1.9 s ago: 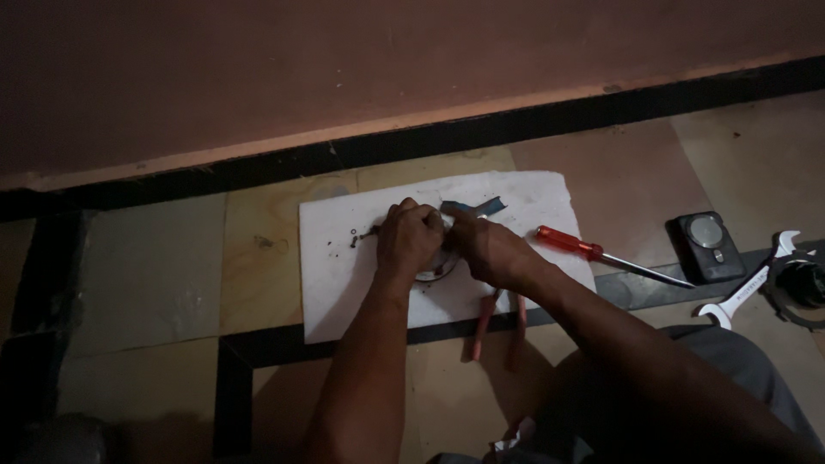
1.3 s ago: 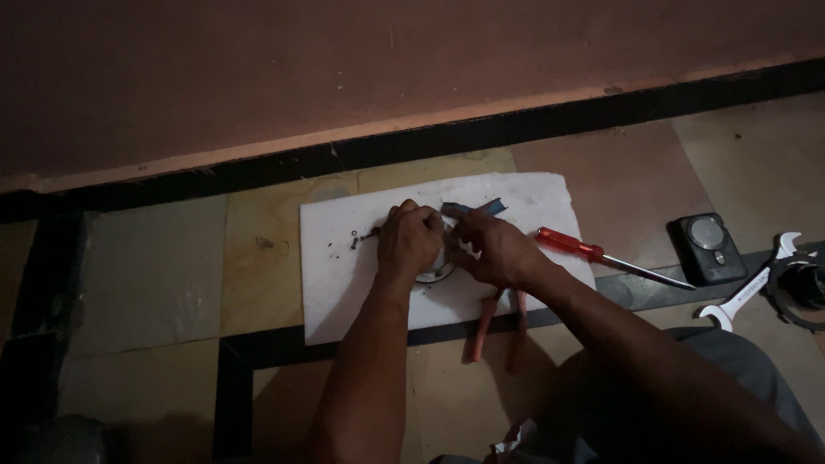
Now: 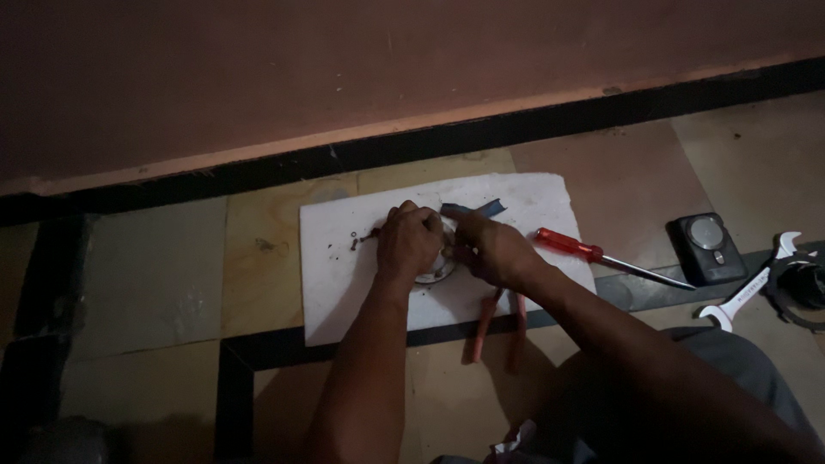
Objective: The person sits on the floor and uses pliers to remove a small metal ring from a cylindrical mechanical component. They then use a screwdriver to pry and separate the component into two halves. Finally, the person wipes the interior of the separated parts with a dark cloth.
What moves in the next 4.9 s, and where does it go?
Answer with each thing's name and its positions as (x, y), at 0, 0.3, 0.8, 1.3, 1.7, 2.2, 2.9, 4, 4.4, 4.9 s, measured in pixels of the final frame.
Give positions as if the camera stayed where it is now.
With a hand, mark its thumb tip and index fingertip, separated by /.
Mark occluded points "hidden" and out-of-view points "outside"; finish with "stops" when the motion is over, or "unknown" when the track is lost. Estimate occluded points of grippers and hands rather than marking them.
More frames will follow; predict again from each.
red-handled pliers: (501, 317) (501, 317) (501, 317) (501, 317) (501, 317) (501, 317) (501, 317) (497, 294) (514, 208) (466, 192)
left hand: (435, 215)/(433, 219) (436, 214)/(435, 219) (436, 214)/(436, 219) (438, 212)/(438, 219) (439, 213)/(439, 218) (439, 214)/(438, 218) (451, 223)/(435, 222) (442, 225)/(416, 229) (428, 228)/(426, 236) (439, 232)/(427, 233)
right hand: (459, 253)/(460, 236) (457, 252)/(463, 233) (460, 252)/(455, 223) (457, 248)/(451, 239) (458, 252)/(450, 238) (459, 256)/(458, 242) (487, 227)/(482, 217) (511, 314)/(485, 292) (538, 153)/(528, 156) (478, 187)/(475, 160)

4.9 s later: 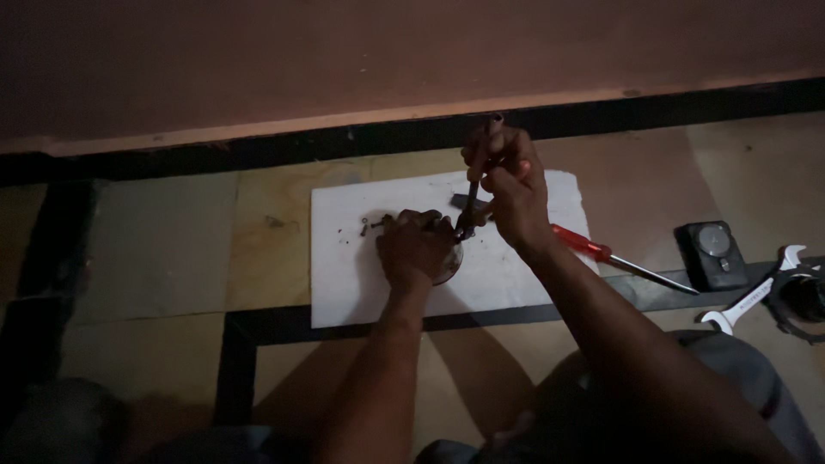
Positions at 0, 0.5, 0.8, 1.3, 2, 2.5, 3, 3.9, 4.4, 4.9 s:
red-handled pliers: (483, 183) (469, 199) (464, 245) (482, 191) (470, 189) (457, 204) (471, 191) (462, 209) (483, 194) (486, 188)
left hand: (448, 223)/(436, 224) (455, 224)/(444, 234) (440, 220)/(440, 233) (437, 215)/(434, 223) (445, 224)/(440, 226) (449, 242)/(442, 237) (441, 221)/(439, 224) (447, 226)/(437, 227) (440, 221)/(441, 231) (443, 212)/(439, 214)
right hand: (495, 179)/(495, 152) (472, 180)/(466, 167) (456, 202)/(458, 194) (497, 178)/(501, 152) (465, 166)/(476, 144) (471, 194)/(429, 157) (474, 181)/(464, 163) (466, 195)/(447, 183) (491, 163)/(492, 162) (494, 189)/(499, 160)

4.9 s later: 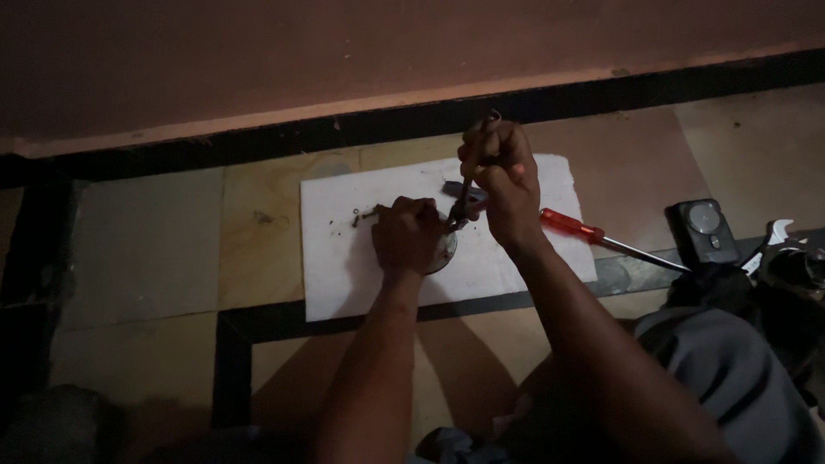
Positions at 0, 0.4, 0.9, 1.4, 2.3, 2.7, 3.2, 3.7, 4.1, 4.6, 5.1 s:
red-handled pliers: (476, 178) (471, 182) (459, 188) (448, 190) (450, 186) (435, 203) (456, 184) (454, 188) (472, 187) (454, 194) (440, 205)
left hand: (433, 203)/(430, 206) (433, 201)/(431, 207) (443, 218)/(432, 219) (453, 219)/(433, 220) (453, 212)/(433, 223) (440, 210)/(430, 185) (436, 212)/(429, 217) (449, 216)/(438, 225) (439, 211)/(439, 218) (446, 228)/(437, 226) (446, 210)/(419, 205)
right hand: (483, 178)/(488, 149) (474, 179)/(487, 155) (462, 183)/(443, 149) (447, 195)/(428, 142) (447, 185)/(437, 138) (444, 204)/(416, 172) (445, 179)/(449, 139) (467, 179)/(436, 173) (469, 185)/(468, 141) (468, 182)/(425, 148) (442, 193)/(404, 167)

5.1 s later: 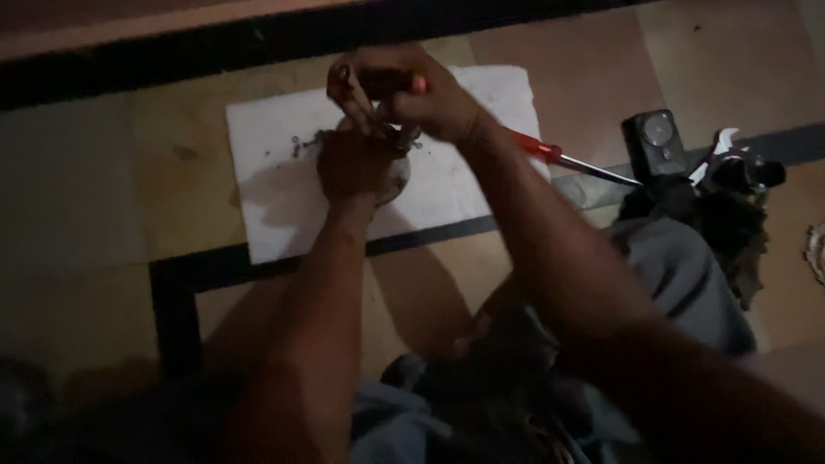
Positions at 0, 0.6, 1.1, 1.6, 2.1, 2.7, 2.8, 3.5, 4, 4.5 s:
red-handled pliers: (380, 112) (395, 95) (418, 144) (493, 206) (493, 206) (493, 206) (493, 206) (493, 206) (489, 220) (420, 73)
left hand: (396, 135)/(368, 132) (374, 139)/(369, 140) (377, 129)/(379, 137) stops
right hand: (384, 101)/(340, 74) (381, 91)/(355, 41) (417, 168)/(400, 159) (401, 148)/(409, 142) (410, 154)/(401, 146) (415, 153)/(413, 148) (409, 152)/(401, 157) (520, 202)/(496, 168) (489, 231)/(478, 212) (431, 62)/(417, 67)

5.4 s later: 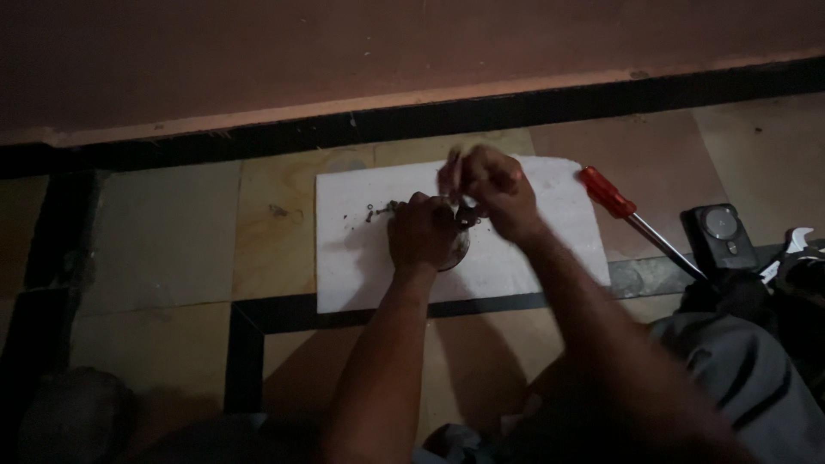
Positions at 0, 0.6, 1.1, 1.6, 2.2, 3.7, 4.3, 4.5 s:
red-handled pliers: (464, 189) (476, 184) (471, 177) (459, 185) (454, 184) (490, 226) (546, 275) (546, 275)
right hand: (472, 187)/(482, 180) (472, 183)/(473, 184) (466, 175)/(469, 172) (461, 161)/(462, 189) (453, 191)/(438, 192) (482, 235)/(487, 226) (468, 224)/(466, 216) (470, 218)/(473, 219)

